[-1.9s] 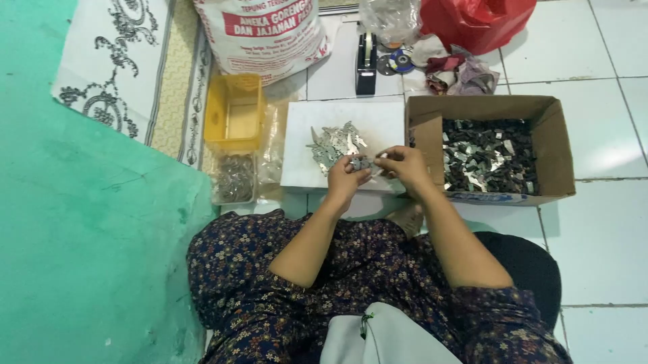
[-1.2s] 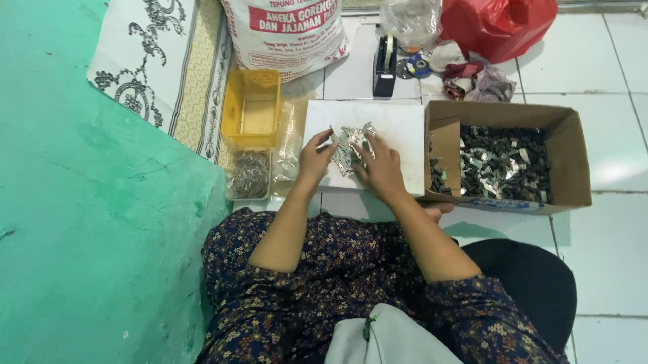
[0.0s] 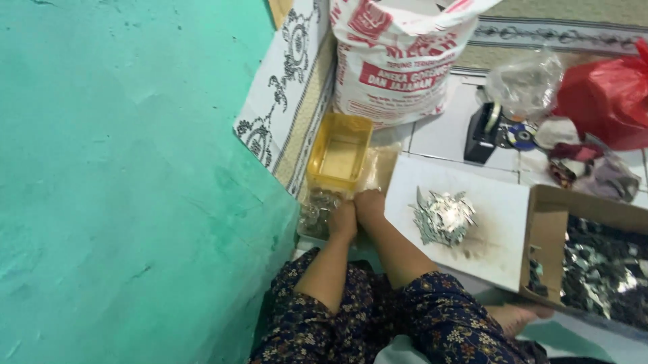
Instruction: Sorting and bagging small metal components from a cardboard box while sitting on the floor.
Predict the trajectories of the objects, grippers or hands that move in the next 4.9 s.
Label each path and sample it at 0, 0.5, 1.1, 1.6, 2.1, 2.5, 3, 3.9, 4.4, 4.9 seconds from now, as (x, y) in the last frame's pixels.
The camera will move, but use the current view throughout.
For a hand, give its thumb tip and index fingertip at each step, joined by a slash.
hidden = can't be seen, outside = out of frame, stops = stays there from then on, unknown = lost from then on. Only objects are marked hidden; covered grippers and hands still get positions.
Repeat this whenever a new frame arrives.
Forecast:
small clear plastic bag: (376, 174) (376, 171) (371, 188) (420, 235) (474, 253) (442, 291) (463, 304) (502, 278) (496, 290) (499, 294)
left hand: (352, 214)/(352, 213) (349, 211)/(351, 210) (359, 202)/(350, 190) (388, 225)/(388, 209) (402, 232)/(400, 224) (417, 267)/(404, 268) (434, 285)/(422, 259) (451, 247)/(433, 206) (443, 248)/(417, 224) (447, 263)/(426, 230)
right hand: (360, 201)/(364, 205) (362, 202)/(363, 207) (365, 214)/(364, 212) (433, 198)/(442, 181) (517, 216)/(516, 211) (399, 302)/(413, 280) (429, 289)/(431, 273) (444, 255)/(451, 242) (454, 252)/(458, 247) (459, 253)/(462, 250)

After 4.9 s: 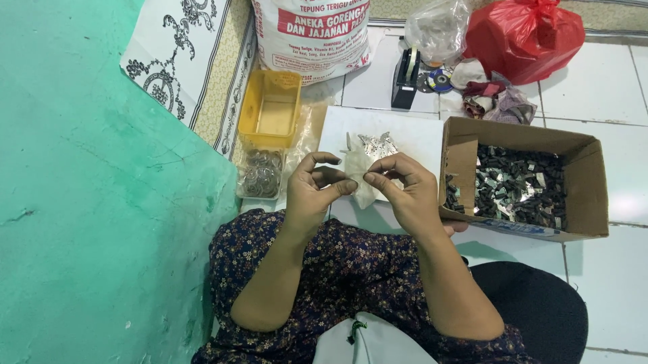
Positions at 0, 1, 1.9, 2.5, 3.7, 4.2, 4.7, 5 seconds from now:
small clear plastic bag: (358, 172) (355, 154) (341, 168) (331, 168) (317, 160) (343, 161) (336, 157) (337, 154)
left hand: (356, 185)/(338, 161) (359, 164)/(341, 151) (331, 172)/(333, 166) (310, 170)/(308, 161) (317, 171)/(320, 157) (343, 178)/(343, 166) (344, 177)/(343, 166) (343, 174)/(343, 160)
right hand: (367, 176)/(370, 173) (369, 155)/(380, 141) (349, 163)/(354, 132) (332, 179)/(335, 168) (366, 166)/(384, 146) (384, 175)/(383, 158) (398, 167)/(401, 154) (406, 158)/(405, 150)

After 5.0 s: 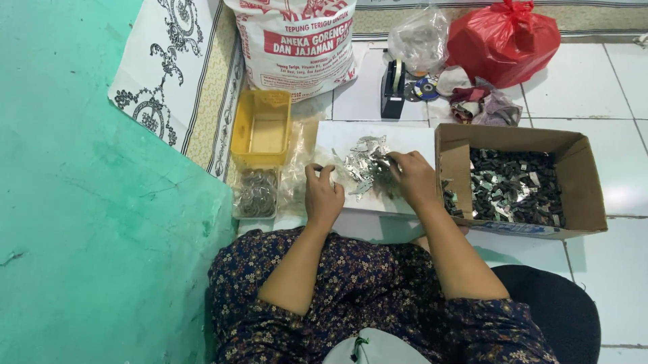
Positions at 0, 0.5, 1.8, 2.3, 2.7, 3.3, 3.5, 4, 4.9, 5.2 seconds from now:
small clear plastic bag: (326, 166) (342, 166) (338, 165) (333, 162) (332, 173) (331, 167) (331, 167) (323, 156) (334, 178) (334, 179)
bunch of flat metal blades: (383, 162) (379, 154) (347, 158) (335, 156) hidden hidden hidden hidden hidden hidden
left hand: (334, 185)/(332, 171) (345, 178)/(339, 161) (343, 171)/(341, 148) (337, 168)/(335, 144) (329, 164)/(337, 143) (320, 159)/(322, 131) (322, 169)/(330, 161) (316, 166)/(313, 147) (351, 186)/(349, 171) (348, 184)/(346, 167)
right hand: (395, 165)/(392, 157) (387, 162)/(388, 157) (353, 170)/(343, 157) (343, 159)/(337, 148) (341, 170)/(337, 164) (337, 160)/(332, 153) (341, 168)/(338, 158) (374, 169)/(383, 152) (393, 172)/(393, 163) (405, 169)/(404, 163)

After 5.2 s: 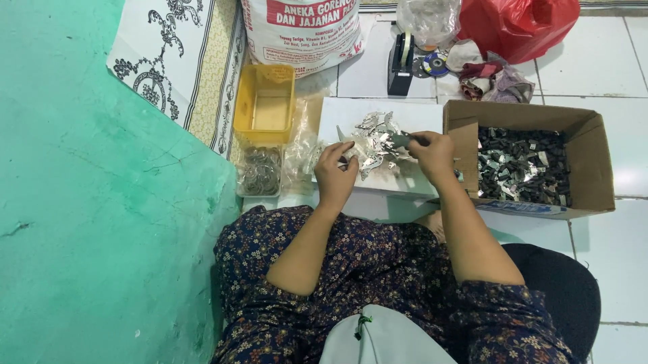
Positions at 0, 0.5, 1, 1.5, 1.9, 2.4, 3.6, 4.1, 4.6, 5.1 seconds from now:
small clear plastic bag: (339, 154) (347, 146) (344, 150) (347, 151) (343, 150) (342, 151) (321, 123) (346, 150) (349, 148) (355, 141)
bunch of flat metal blades: (403, 141) (404, 134) (365, 146) (359, 145) (350, 145) (348, 144) hidden hidden hidden hidden
left hand: (354, 159)/(352, 142) (350, 156)/(347, 136) (349, 155)/(343, 133) (345, 158)/(343, 133) (344, 160)/(343, 131) (342, 159)/(346, 130) (308, 133)/(317, 113) (353, 157)/(352, 138) (352, 159)/(350, 140) (351, 151)/(353, 134)
right hand: (412, 145)/(411, 138) (410, 137)/(410, 129) (375, 151)/(373, 141) (370, 149)/(371, 143) (353, 149)/(352, 143) (350, 156)/(344, 147) (340, 111)/(341, 107) (371, 162)/(372, 146) (378, 151)/(389, 131) (375, 152)/(395, 133)

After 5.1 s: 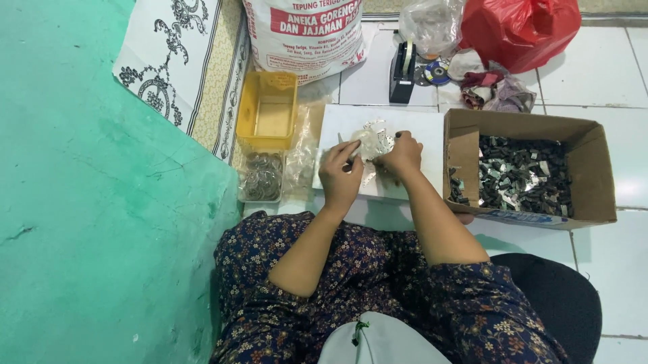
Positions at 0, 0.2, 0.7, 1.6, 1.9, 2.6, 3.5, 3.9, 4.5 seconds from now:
small clear plastic bag: (359, 147) (360, 145) (359, 146) (350, 139) (352, 141) (351, 141) (327, 149) (328, 146) (356, 159)
bunch of flat metal blades: hidden (384, 157) (389, 138) (373, 135) (367, 148) (355, 137) hidden hidden hidden
left hand: (356, 157)/(358, 140) (355, 157)/(357, 141) (356, 156)/(356, 142) (353, 152)/(347, 131) (353, 153)/(346, 127) (350, 152)/(351, 124) (316, 137)/(308, 133) (320, 147)/(314, 127) (357, 168)/(354, 144)
right hand: (378, 158)/(399, 139) (381, 159)/(394, 149) (392, 147)/(398, 141) (378, 143)/(382, 135) (375, 155)/(374, 144) (357, 145)/(361, 133) (383, 143)/(389, 133) (373, 167)/(391, 148) (382, 162)/(387, 152)

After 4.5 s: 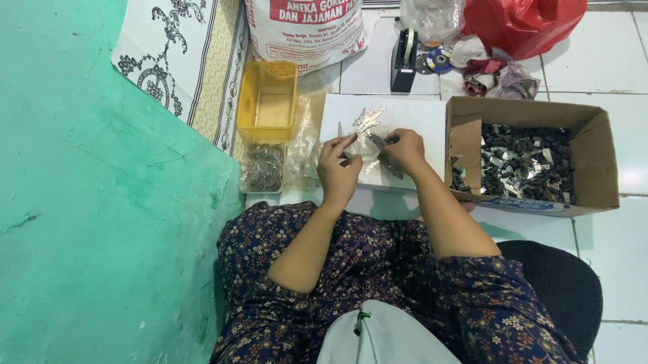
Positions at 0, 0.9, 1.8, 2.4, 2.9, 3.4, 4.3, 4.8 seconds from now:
small clear plastic bag: (356, 149) (353, 144) (336, 136) (329, 128) (331, 127) (335, 128) (345, 131) (347, 132)
pile of flat silver metal pieces: (369, 129) (369, 129) (369, 129) (369, 129) (350, 118) (355, 134) (365, 141) (374, 150)
bunch of flat metal blades: (382, 142) (371, 144) (340, 116) hidden hidden hidden hidden hidden
left hand: (357, 158)/(354, 133) (354, 154)/(352, 126) (344, 146)/(336, 120) (330, 142)/(318, 115) (328, 140)/(317, 114) (333, 142)/(324, 115) (342, 146)/(338, 117) (347, 136)/(341, 119)
right hand: (382, 152)/(388, 143) (379, 151)/(379, 136) (340, 129)/(337, 111) (400, 177)/(401, 153) (347, 131)/(358, 112) (363, 154)/(360, 137) (371, 155)/(378, 138) (379, 147)/(383, 136)

